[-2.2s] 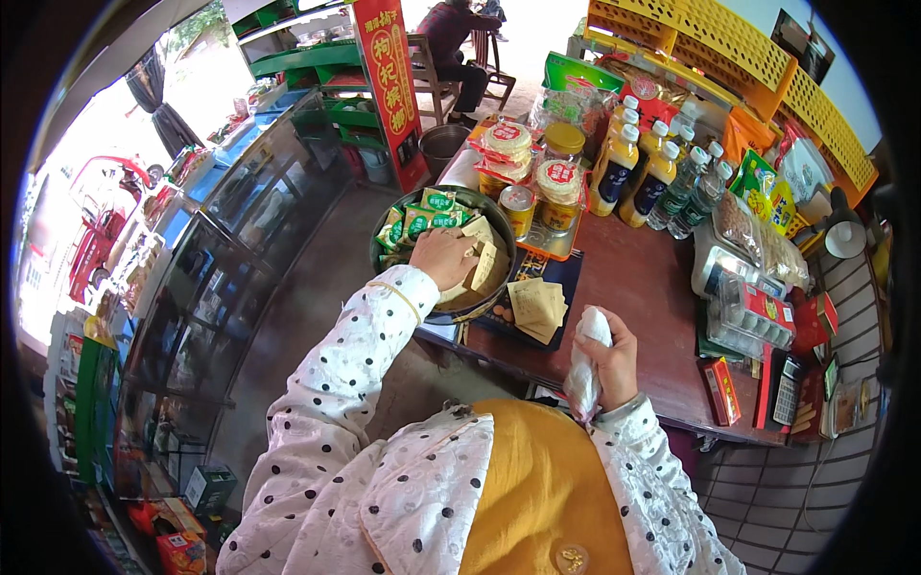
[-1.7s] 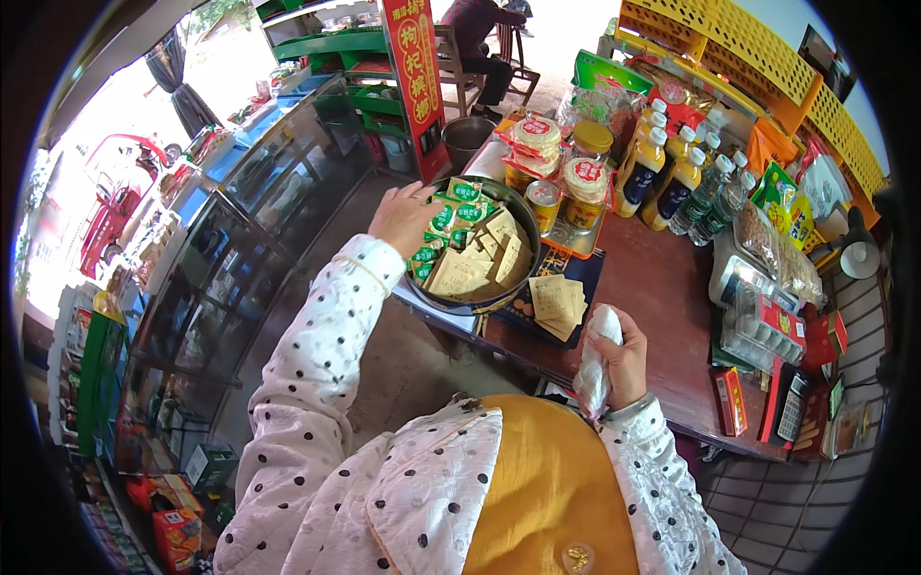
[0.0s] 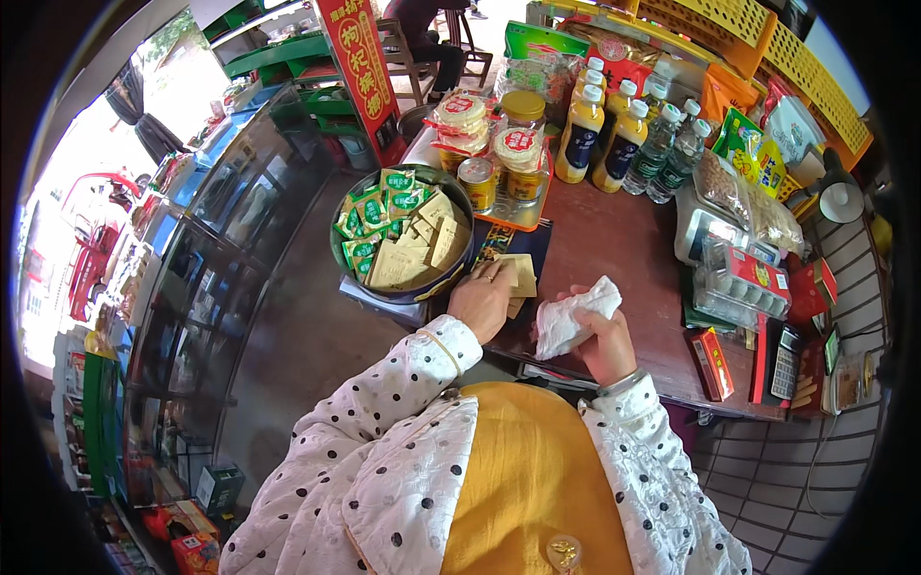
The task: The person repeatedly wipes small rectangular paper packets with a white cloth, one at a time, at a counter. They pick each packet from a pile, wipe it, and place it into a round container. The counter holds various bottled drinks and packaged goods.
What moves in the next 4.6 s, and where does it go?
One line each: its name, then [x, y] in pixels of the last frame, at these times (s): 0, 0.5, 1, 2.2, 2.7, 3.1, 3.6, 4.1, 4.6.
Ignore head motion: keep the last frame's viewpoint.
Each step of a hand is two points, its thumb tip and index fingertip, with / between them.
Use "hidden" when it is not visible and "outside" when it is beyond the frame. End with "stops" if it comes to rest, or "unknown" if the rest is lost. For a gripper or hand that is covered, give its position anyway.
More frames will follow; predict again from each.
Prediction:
white cloth: [574, 318] [572, 291] [586, 280] [574, 280] [528, 292] [576, 284] [538, 306] [557, 281] [552, 295]
tan paper packet: [515, 275] [518, 269] [518, 255] [514, 277] [498, 266] [499, 265] [483, 244] [504, 274] [385, 255]
left hand: [505, 290]/[506, 266] [530, 276]/[549, 257] [502, 261]/[525, 245] [509, 283]/[513, 259] [512, 303]/[515, 275] [491, 265]/[497, 254] [482, 260]/[491, 239] [511, 283]/[514, 270] [386, 251]/[383, 232]
right hand: [577, 313]/[575, 289] [550, 291]/[574, 243] [566, 277]/[583, 241] [540, 295]/[557, 249] [510, 296]/[522, 252] [547, 281]/[575, 241] [521, 304]/[528, 274] [530, 284]/[542, 252] [529, 299]/[538, 270]

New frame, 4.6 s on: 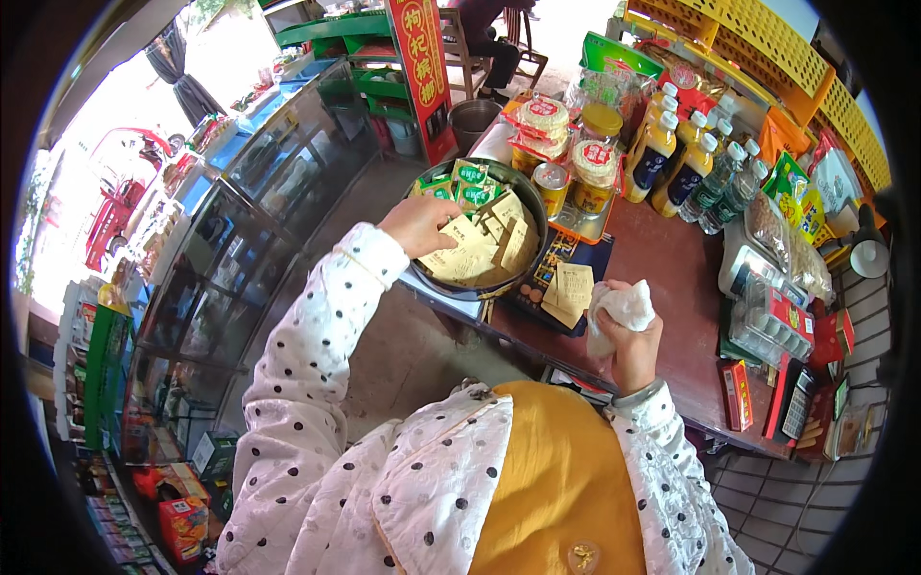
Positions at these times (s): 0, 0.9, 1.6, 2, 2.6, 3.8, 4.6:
white cloth: [619, 312] [654, 305] [662, 314] [655, 303] [640, 304] [641, 292] [641, 295]
tan paper packet: [573, 289] [573, 289] [586, 289] [627, 280] [614, 286] [593, 259] [610, 303]
left hand: [456, 243]/[455, 223] [521, 264]/[511, 246] [574, 310]/[576, 286] [590, 297]/[620, 275] [598, 298]/[607, 270] [573, 269]/[587, 249] [588, 289]/[595, 248]
right hand: [597, 313]/[609, 286] [642, 298]/[645, 277] [654, 309]/[658, 293] [657, 292]/[644, 278] [617, 304]/[634, 274] [618, 284]/[640, 254] [619, 303]/[613, 275]

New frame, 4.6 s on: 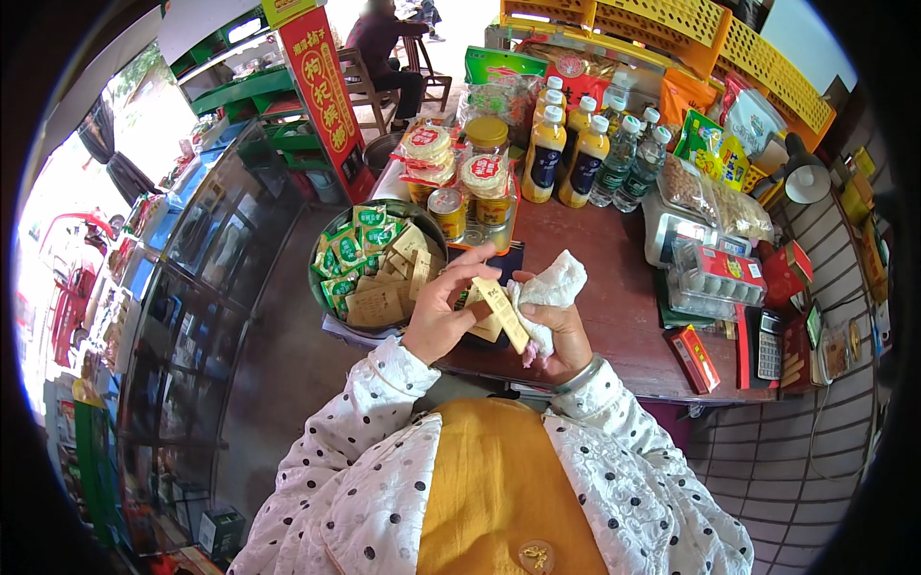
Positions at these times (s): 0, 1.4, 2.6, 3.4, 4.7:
white cloth: [548, 293] [538, 300] [505, 320] [511, 309] [524, 332]
tan paper packet: [501, 313] [496, 294] [475, 300] [455, 313] [394, 285]
left hand: [490, 303]/[488, 261] [479, 301]/[486, 285] [485, 335]/[496, 315] [450, 328]/[446, 311] [388, 295]/[382, 270]
right hand: [526, 307]/[517, 282] [516, 297]/[538, 259] [483, 323]/[506, 267] [487, 309]/[504, 267] [503, 333]/[513, 300]

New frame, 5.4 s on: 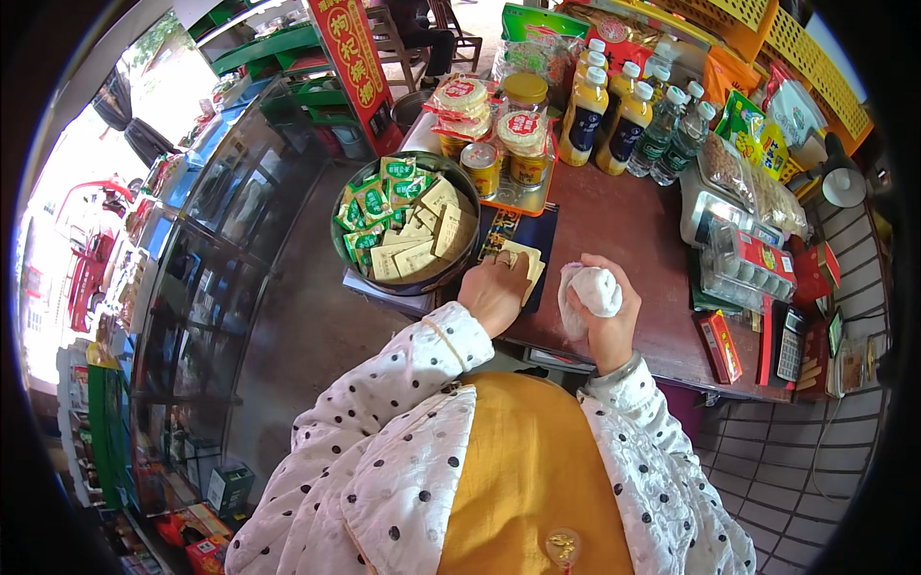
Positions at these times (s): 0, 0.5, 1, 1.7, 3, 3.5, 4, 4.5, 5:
white cloth: [590, 293] [600, 300] [611, 284] [623, 267] [587, 276] [573, 276] [544, 262] [480, 298] [504, 272]
tan paper packet: [521, 262] [530, 260] [557, 259] [581, 263] [531, 267] [470, 272] [448, 288] [392, 263] [408, 266]
left hand: [521, 285]/[518, 258] [522, 281]/[512, 240] [531, 275]/[532, 243] [542, 276]/[548, 246] [525, 313]/[546, 279] [493, 281]/[495, 240] [480, 294]/[492, 256] [436, 271]/[469, 251] [454, 314]/[460, 271]
right hand: [568, 293]/[585, 259] [579, 300]/[594, 264] [587, 287]/[607, 248] [598, 262]/[621, 228] [561, 279]/[579, 243] [540, 277]/[560, 236] [527, 252]/[544, 220] [467, 291]/[496, 236] [479, 280]/[480, 259]

